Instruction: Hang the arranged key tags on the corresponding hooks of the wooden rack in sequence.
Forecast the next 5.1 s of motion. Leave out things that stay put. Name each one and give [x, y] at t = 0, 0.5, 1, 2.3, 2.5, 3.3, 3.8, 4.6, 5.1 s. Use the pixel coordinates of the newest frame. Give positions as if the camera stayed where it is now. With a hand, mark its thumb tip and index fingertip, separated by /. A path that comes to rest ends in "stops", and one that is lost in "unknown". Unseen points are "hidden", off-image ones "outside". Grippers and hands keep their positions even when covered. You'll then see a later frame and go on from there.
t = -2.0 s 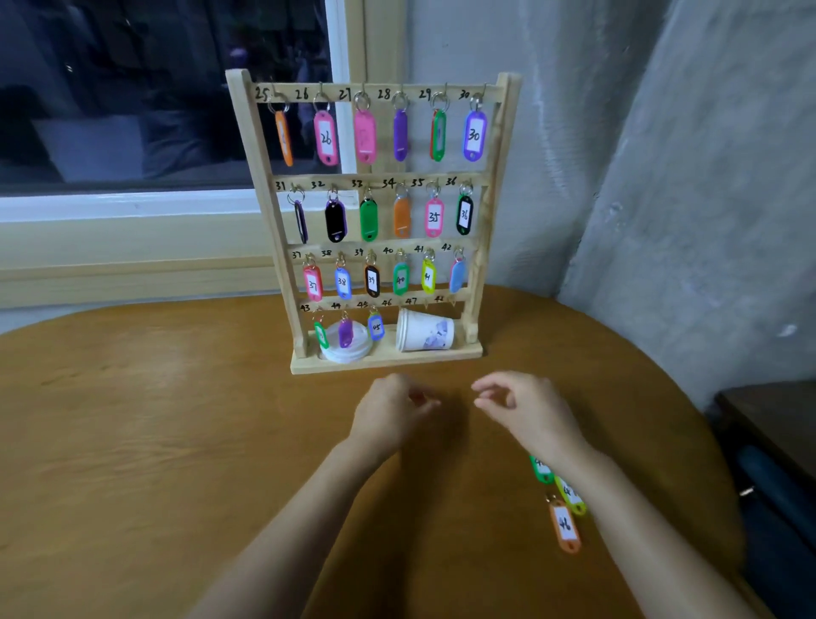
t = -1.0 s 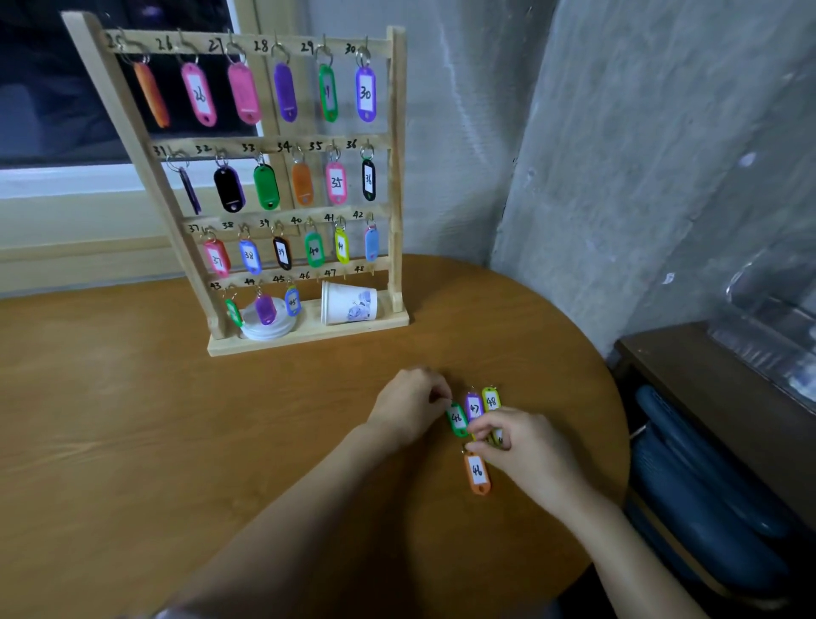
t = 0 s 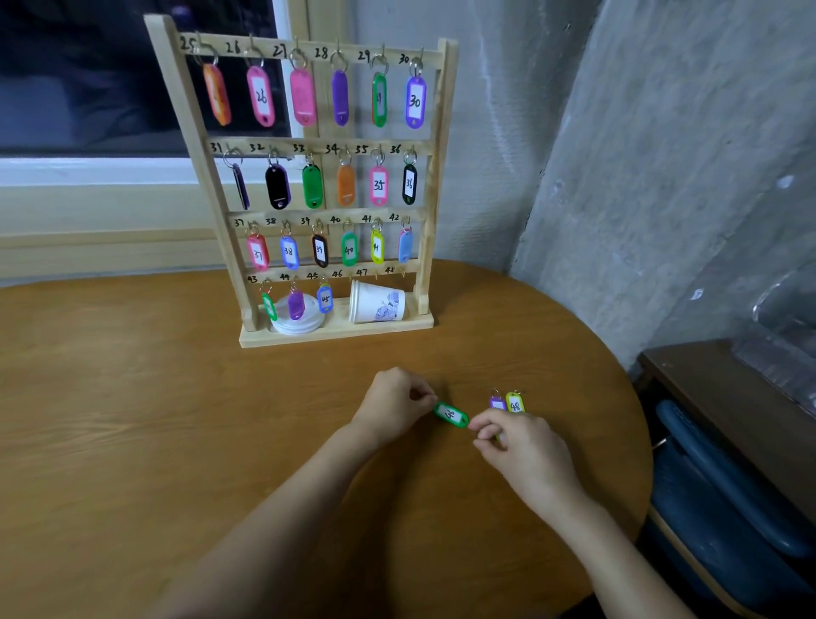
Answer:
green key tag 46: [450, 415] [373, 359] [357, 293] hidden hidden hidden hidden hidden hidden
orange key tag 46: [459, 420] [418, 369] [371, 301] [352, 300] stops
purple key tag 47: [497, 405] [497, 405] [497, 405] [497, 405] [497, 405] [497, 411] [466, 375] [375, 289] hidden
yellow key tag 47: [507, 445] [507, 445] [507, 445] [507, 445] [507, 445] [508, 445] [475, 388] [378, 316] [377, 298]
left hand: [434, 396]/[435, 397] [373, 338]/[375, 340] [345, 270]/[348, 274] [452, 387]/[453, 375] [483, 401]/[484, 381] [487, 393]/[490, 396] [455, 362]/[460, 366] [369, 267]/[369, 272] [360, 279]/[363, 274]
right hand: [474, 440]/[466, 426] [411, 345]/[405, 346] [367, 279]/[365, 286] [508, 389]/[504, 382] [531, 407]/[527, 400] [504, 421]/[503, 417] [478, 378]/[478, 377] [382, 284]/[380, 290] [384, 268]/[384, 274]

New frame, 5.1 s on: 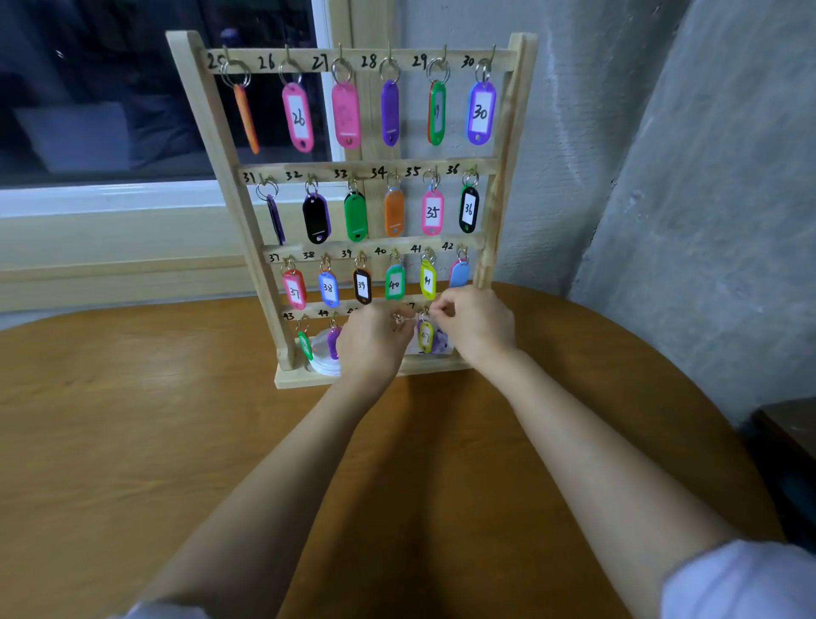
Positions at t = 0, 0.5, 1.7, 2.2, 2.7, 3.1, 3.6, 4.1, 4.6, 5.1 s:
yellow key tag 48: [606, 487] [606, 487] [597, 480] [542, 444] [470, 364] [458, 328] hidden hidden hidden [470, 340]
yellow key tag 48: [622, 540] [622, 540] [620, 536] [581, 475] [488, 365] [466, 342] [455, 332] stops
white plastic cup lid: [328, 354] [328, 354] [328, 354] [328, 354] [328, 354] [328, 354] [328, 354] [328, 354] [344, 347] [358, 364]
white paper cup with blue print: [430, 338] [430, 338] [430, 338] [430, 338] [430, 338] [430, 338] [430, 338] [430, 338] [418, 332] [444, 349]
left hand: [407, 316]/[410, 310] [478, 407]/[481, 395] [591, 450]/[592, 448] [527, 415]/[529, 414] [459, 337]/[462, 342] [452, 302]/[457, 309] [437, 310]/[444, 312] [340, 389]/[327, 365] [361, 366]/[325, 328] [370, 382]/[346, 355]
right hand: [434, 303]/[434, 309] [523, 400]/[517, 393] [613, 504]/[612, 506] [582, 441]/[582, 447] [494, 344]/[491, 346] [470, 321]/[468, 326] [467, 299]/[462, 305] [456, 354]/[460, 319] [432, 349]/[446, 325] [444, 371]/[462, 345]

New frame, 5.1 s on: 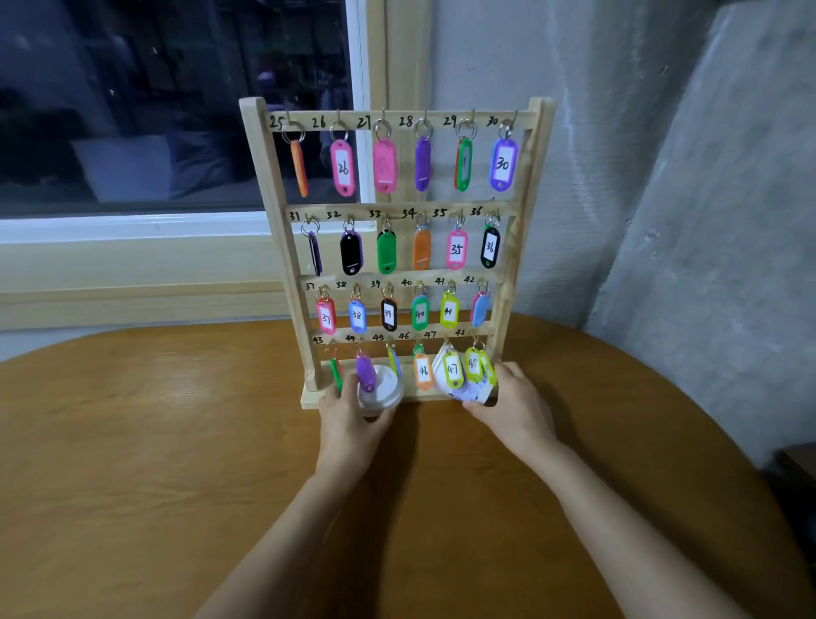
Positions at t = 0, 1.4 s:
white plastic cup lid: [380, 388] [633, 433]
white paper cup with blue print: [464, 376] [706, 474]
left hand: [392, 406]/[369, 379] [640, 437]/[621, 407]
right hand: [463, 398]/[481, 374] [668, 509]/[706, 481]

